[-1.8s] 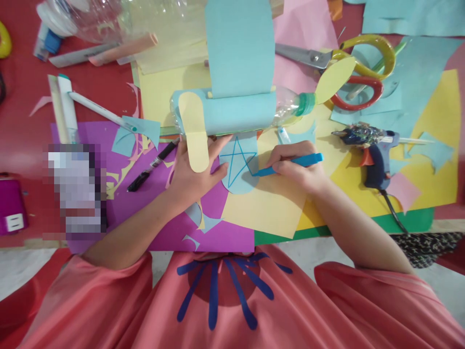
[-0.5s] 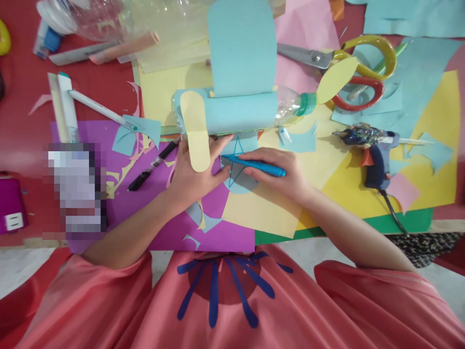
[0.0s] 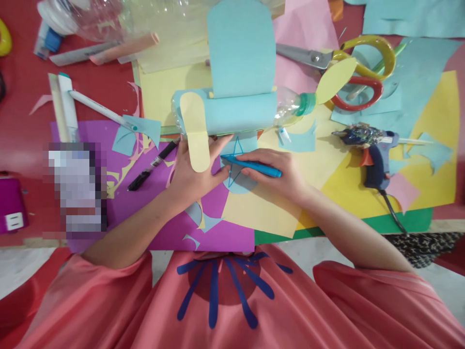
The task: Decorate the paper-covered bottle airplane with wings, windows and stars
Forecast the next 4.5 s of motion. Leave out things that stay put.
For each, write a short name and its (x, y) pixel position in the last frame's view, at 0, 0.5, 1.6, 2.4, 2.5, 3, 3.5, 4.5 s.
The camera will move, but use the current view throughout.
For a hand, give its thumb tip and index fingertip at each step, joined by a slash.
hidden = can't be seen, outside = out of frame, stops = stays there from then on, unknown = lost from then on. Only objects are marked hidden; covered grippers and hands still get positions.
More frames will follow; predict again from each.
blue marker pen: (251, 166) (262, 170) (291, 175) (277, 149) (272, 146) (270, 147) (270, 147) (271, 153)
right hand: (241, 171)/(231, 164) (249, 171)/(241, 171) (276, 176)/(280, 185) (253, 149)/(253, 147) (251, 145)/(253, 144) (249, 146)/(251, 145) (249, 145)/(252, 145) (247, 152)/(248, 155)

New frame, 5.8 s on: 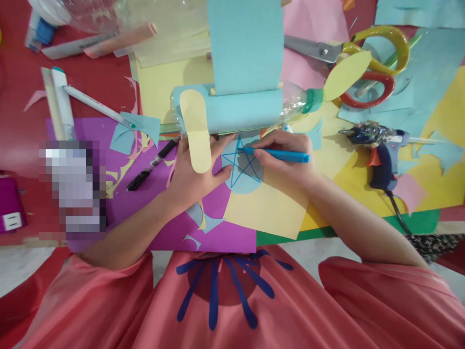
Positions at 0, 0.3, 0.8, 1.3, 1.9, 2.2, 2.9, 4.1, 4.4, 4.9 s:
right hand: (251, 153)/(249, 157) (252, 149)/(253, 151) (251, 153)/(250, 157) (253, 153)/(253, 158) (251, 148)/(254, 150) (251, 153)/(253, 159) (251, 151)/(253, 156) (253, 145)/(257, 147) (251, 147)/(255, 150) (254, 149)/(253, 152)

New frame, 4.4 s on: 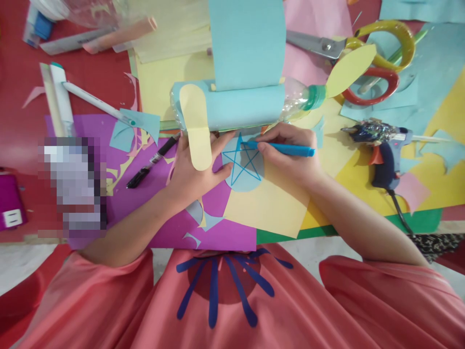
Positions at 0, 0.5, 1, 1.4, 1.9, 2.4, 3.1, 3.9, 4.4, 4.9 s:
blue marker pen: (278, 148) (279, 148) (279, 146) (280, 151) (281, 150) (282, 150) (280, 149) (283, 150) (280, 156) (273, 159)
right hand: (252, 145)/(256, 148) (255, 146)/(254, 150) (255, 143)/(257, 146) (253, 147)/(256, 154) (255, 148)/(257, 155) (253, 148)/(259, 154) (256, 146)/(261, 151) (260, 147)/(264, 153) (255, 152)/(257, 156) (249, 157)/(252, 158)

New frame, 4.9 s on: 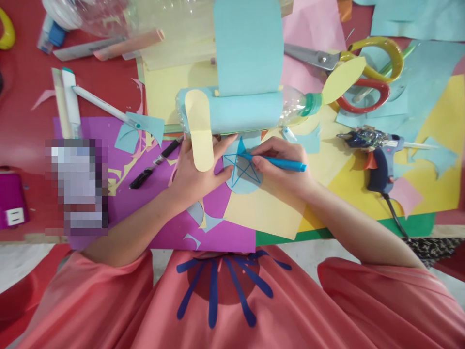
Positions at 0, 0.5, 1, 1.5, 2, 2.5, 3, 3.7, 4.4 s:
right hand: (250, 160)/(252, 161) (249, 166)/(251, 171) (247, 164)/(250, 167) (250, 157)/(254, 162) (247, 167)/(252, 172) (250, 156)/(256, 162) (247, 167)/(256, 173) (253, 158)/(256, 161) (255, 156)/(258, 162)

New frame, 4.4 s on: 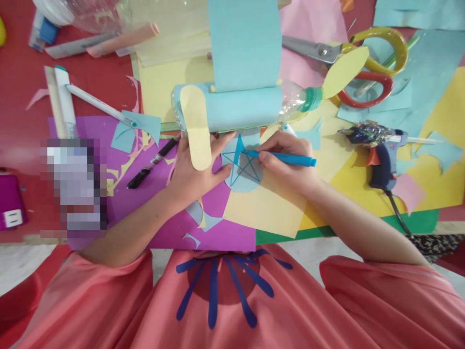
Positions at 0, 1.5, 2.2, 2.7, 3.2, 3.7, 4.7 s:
blue marker pen: (278, 157) (275, 162) (281, 156) (276, 160) (277, 161) (277, 168) (276, 167)
right hand: (254, 153)/(257, 160) (251, 158)/(258, 165) (254, 152)/(253, 151) (253, 157)/(255, 159) (251, 158)/(257, 164) (251, 165)/(258, 172) (251, 167)/(259, 172)

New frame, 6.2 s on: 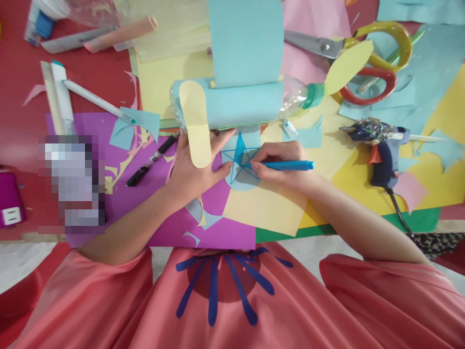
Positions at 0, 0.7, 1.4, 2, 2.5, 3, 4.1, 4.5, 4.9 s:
blue marker pen: (277, 165) (280, 157) (285, 155) (281, 162) (281, 163) (289, 152) (281, 165) (289, 152) (285, 157)
right hand: (250, 166)/(261, 172) (256, 155)/(262, 162) (258, 150)/(264, 158) (251, 161)/(266, 169) (249, 163)/(263, 171) (258, 143)/(263, 151) (260, 168)/(261, 169) (259, 151)/(259, 151) (256, 158)/(260, 160)

